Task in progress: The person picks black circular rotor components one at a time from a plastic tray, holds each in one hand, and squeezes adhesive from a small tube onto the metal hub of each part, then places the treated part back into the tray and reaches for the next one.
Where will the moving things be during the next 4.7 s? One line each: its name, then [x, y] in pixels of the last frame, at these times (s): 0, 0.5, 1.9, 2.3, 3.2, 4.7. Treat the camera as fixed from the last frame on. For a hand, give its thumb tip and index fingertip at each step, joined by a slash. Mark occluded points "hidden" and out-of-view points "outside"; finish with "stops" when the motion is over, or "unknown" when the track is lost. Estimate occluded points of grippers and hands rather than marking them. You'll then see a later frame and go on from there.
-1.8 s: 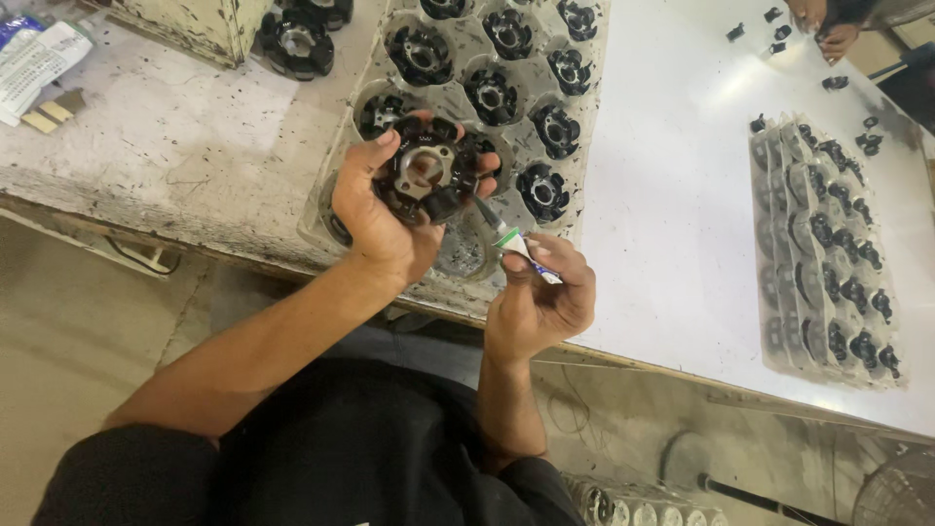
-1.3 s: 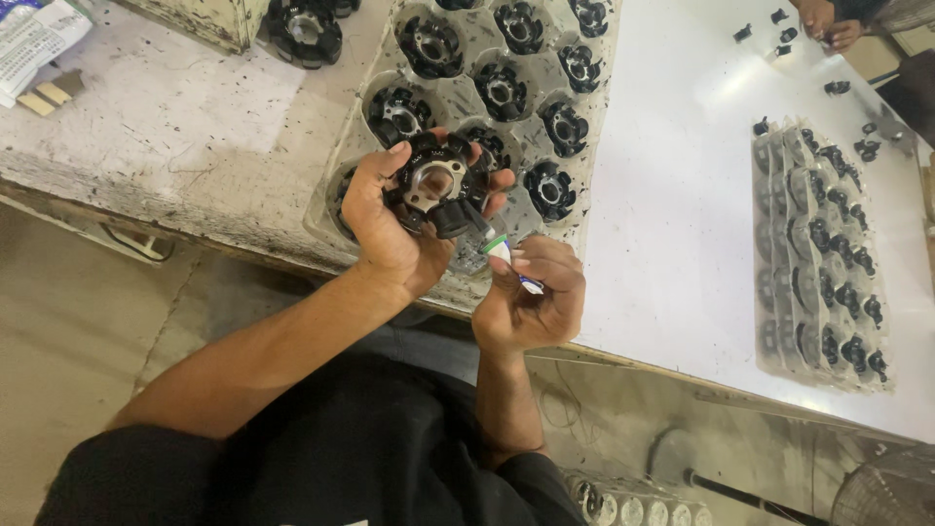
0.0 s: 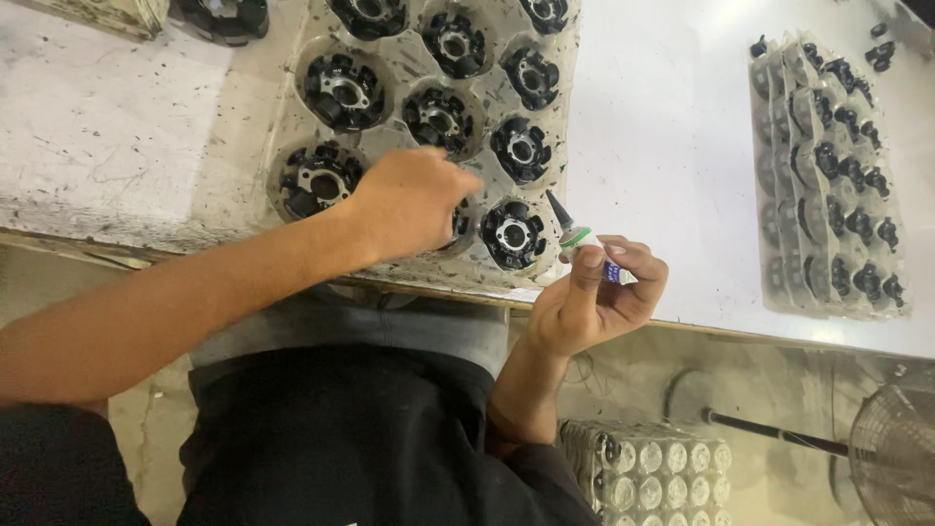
small adhesive tube: [583, 244] [612, 241] [511, 290] [454, 196] [393, 214] [428, 245]
black circular rotor: [450, 222] [429, 211] stops
black circular rotor: [513, 234] [513, 234] [362, 158] [302, 97] [334, 144] [345, 164]
left hand: [444, 213]/[462, 194] [541, 282]/[506, 242] [295, 171]/[364, 95] [229, 53]/[301, 48] [262, 91]/[346, 90] [333, 187]/[357, 125]
right hand: [597, 248]/[618, 256] [602, 246]/[632, 256] [489, 292]/[529, 303] [440, 195]/[464, 206] [406, 213]/[405, 218] [422, 242]/[444, 245]

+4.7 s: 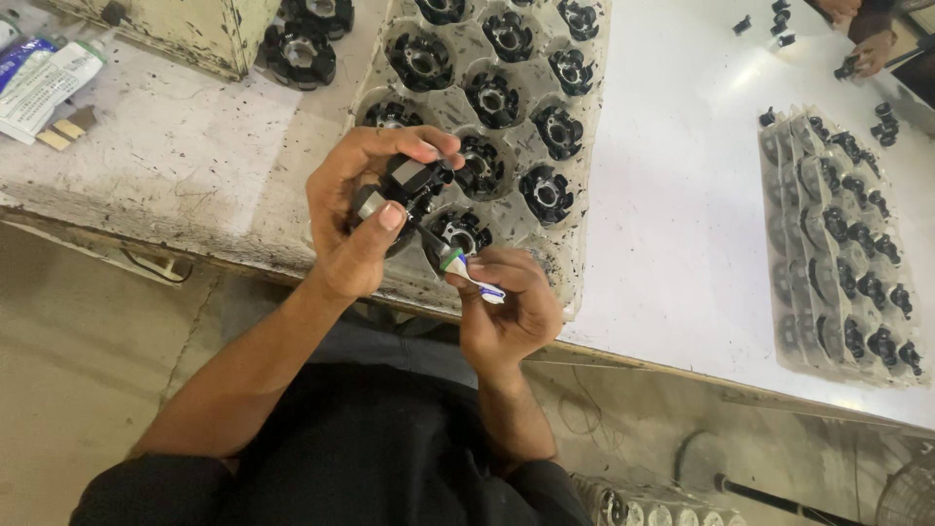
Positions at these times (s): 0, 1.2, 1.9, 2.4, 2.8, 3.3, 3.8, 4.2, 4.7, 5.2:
small adhesive tube: [463, 269] [536, 300] [623, 295] [615, 265] [621, 262] [604, 262] [564, 266] [547, 268] [521, 282] [516, 285]
black circular rotor: [406, 190] [454, 184] [548, 280] [537, 263] stops
black circular rotor: [546, 193] [546, 193] [546, 193] [546, 193] [553, 202] [535, 174] [460, 160] [466, 198] [465, 213] [462, 216]
left hand: [398, 207]/[420, 159] [430, 147]/[467, 130] [559, 253]/[559, 244] [573, 238]/[527, 202] [574, 207]/[540, 191] [545, 215]/[501, 114] [413, 114]/[478, 106] [416, 153]/[474, 153] [414, 166]/[477, 167] [414, 173]/[470, 174]
right hand: [457, 266]/[478, 270] [533, 303]/[554, 309] [631, 301]/[661, 305] [628, 272]/[639, 264] [644, 273]/[641, 264] [625, 269]/[625, 271] [578, 274]/[588, 275] [547, 278]/[576, 285] [518, 274]/[544, 293] [515, 273]/[538, 293]

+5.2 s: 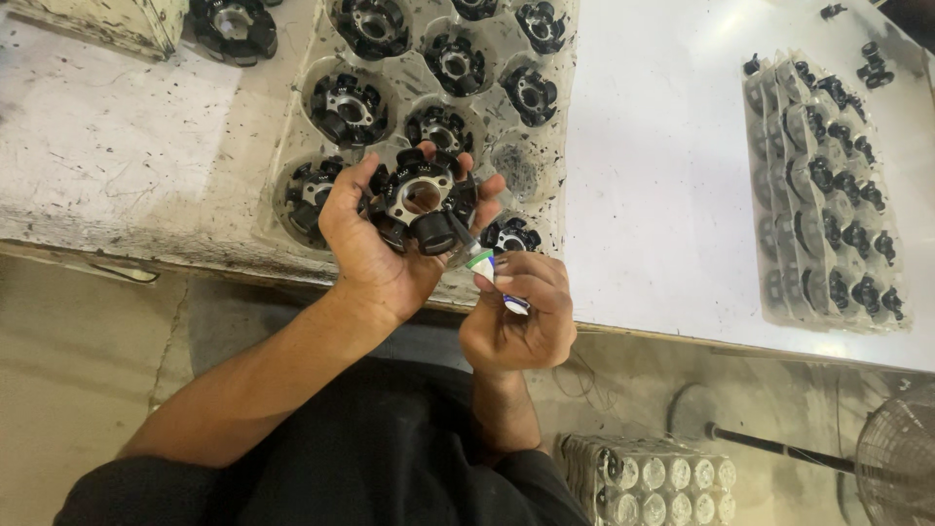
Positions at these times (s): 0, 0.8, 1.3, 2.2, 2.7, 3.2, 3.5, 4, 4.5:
small adhesive tube: [486, 270] [494, 220] [477, 244] [469, 249] [468, 244] [607, 265] [603, 266] [564, 248] [525, 200]
black circular rotor: [422, 200] [424, 116] [414, 143] [418, 155] [411, 155] [499, 136] [520, 164] stops
black circular rotor: [371, 23] [371, 23] [371, 23] [371, 23] [371, 23] [371, 23] [371, 23] [384, 20] [412, 44]
left hand: [366, 155]/[429, 152] [406, 108]/[435, 59] [408, 155]/[433, 107] [413, 168]/[441, 121] [370, 128]/[414, 94] [513, 86]/[510, 109] [550, 144]/[547, 142] [399, 49]/[369, 34] [425, 73]/[406, 57]
right hand: [486, 257]/[510, 278] [489, 227]/[517, 223] [471, 237]/[497, 250] [473, 245]/[491, 257] [464, 245]/[488, 254] [611, 276]/[643, 270] [611, 274]/[630, 270] [568, 252]/[588, 247] [517, 203]/[539, 192]

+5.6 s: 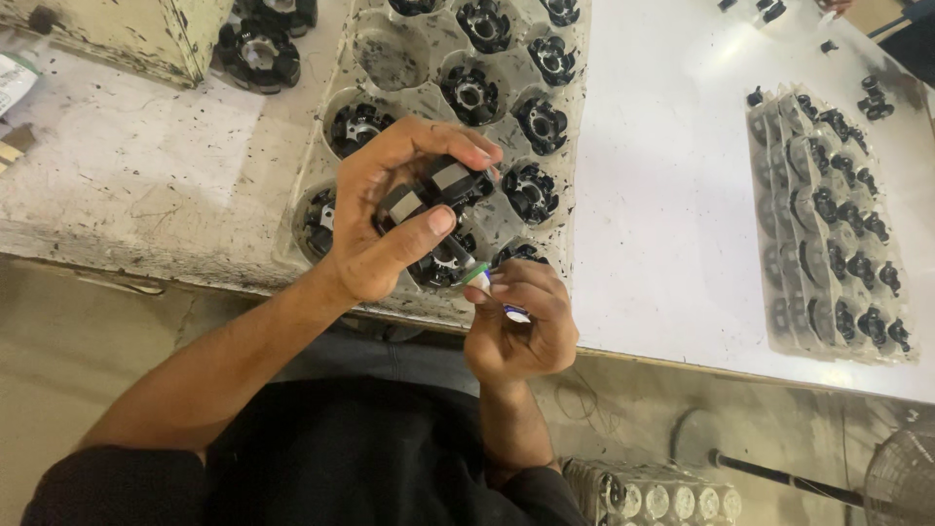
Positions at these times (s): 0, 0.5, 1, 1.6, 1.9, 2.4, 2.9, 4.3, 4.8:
small adhesive tube: [482, 281] [485, 292] [514, 282] [485, 279] [485, 278] [484, 265] [577, 259] [571, 260] [560, 236]
black circular rotor: [432, 196] [434, 188] [424, 194] [420, 213] [419, 211] [399, 192] [364, 67] [392, 63] [392, 63]
left hand: [448, 219]/[468, 173] [442, 212]/[466, 176] [376, 164]/[427, 137] [383, 176]/[430, 168] [382, 175]/[428, 168] [355, 150]/[404, 145] [325, 10]/[374, 36] unknown
right hand: [477, 270]/[505, 288] [483, 281]/[504, 299] [503, 288]/[539, 296] [477, 269]/[505, 286] [474, 270]/[505, 287] [480, 268]/[507, 274] [564, 263]/[588, 255] [578, 268]/[588, 244] [571, 250]/[571, 234]

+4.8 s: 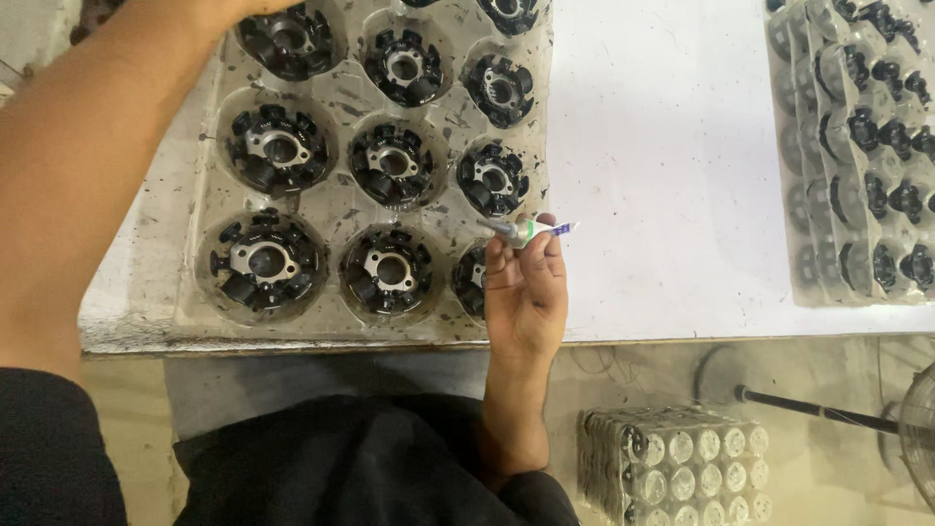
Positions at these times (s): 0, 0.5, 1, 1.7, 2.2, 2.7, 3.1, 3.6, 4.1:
small adhesive tube: [532, 229] [541, 261] [476, 295] [440, 329] [443, 337] [449, 323] [450, 366] [434, 366] [428, 362]
black circular rotor: hidden hidden [314, 221] [354, 277] [353, 276] [347, 268] [315, 320] [306, 339] [298, 322]
right hand: [545, 245]/[545, 224] [540, 272]/[555, 261] [462, 299]/[497, 299] [434, 315]/[458, 339] [446, 327]/[466, 346] [445, 327]/[472, 329] [427, 360]/[470, 374] [437, 357]/[451, 373] [429, 356]/[443, 371]

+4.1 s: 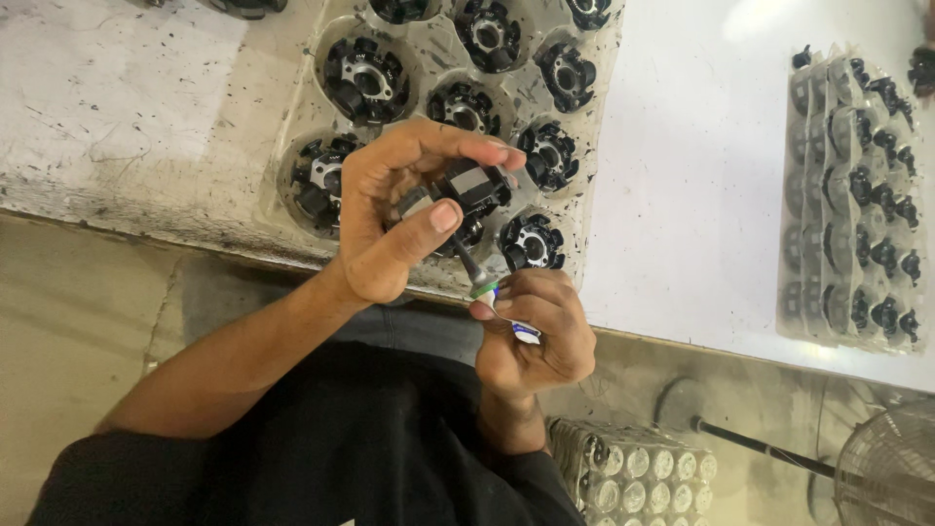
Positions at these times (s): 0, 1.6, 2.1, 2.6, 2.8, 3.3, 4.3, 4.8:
small adhesive tube: [489, 297] [591, 305] [580, 303] [562, 306] [565, 305] [579, 284] [479, 263] [487, 272]
black circular rotor: [450, 202] hidden hidden outside outside outside hidden hidden
black circular rotor: [486, 34] [486, 34] [486, 34] [486, 34] [486, 34] [496, 33] [427, 173] [413, 190]
right hand: [487, 294]/[507, 305] [574, 299]/[599, 302] [567, 301]/[591, 305] [546, 306]/[573, 312] [547, 301]/[576, 307] [563, 281]/[590, 290] [466, 255]/[495, 263] [468, 262]/[502, 276]

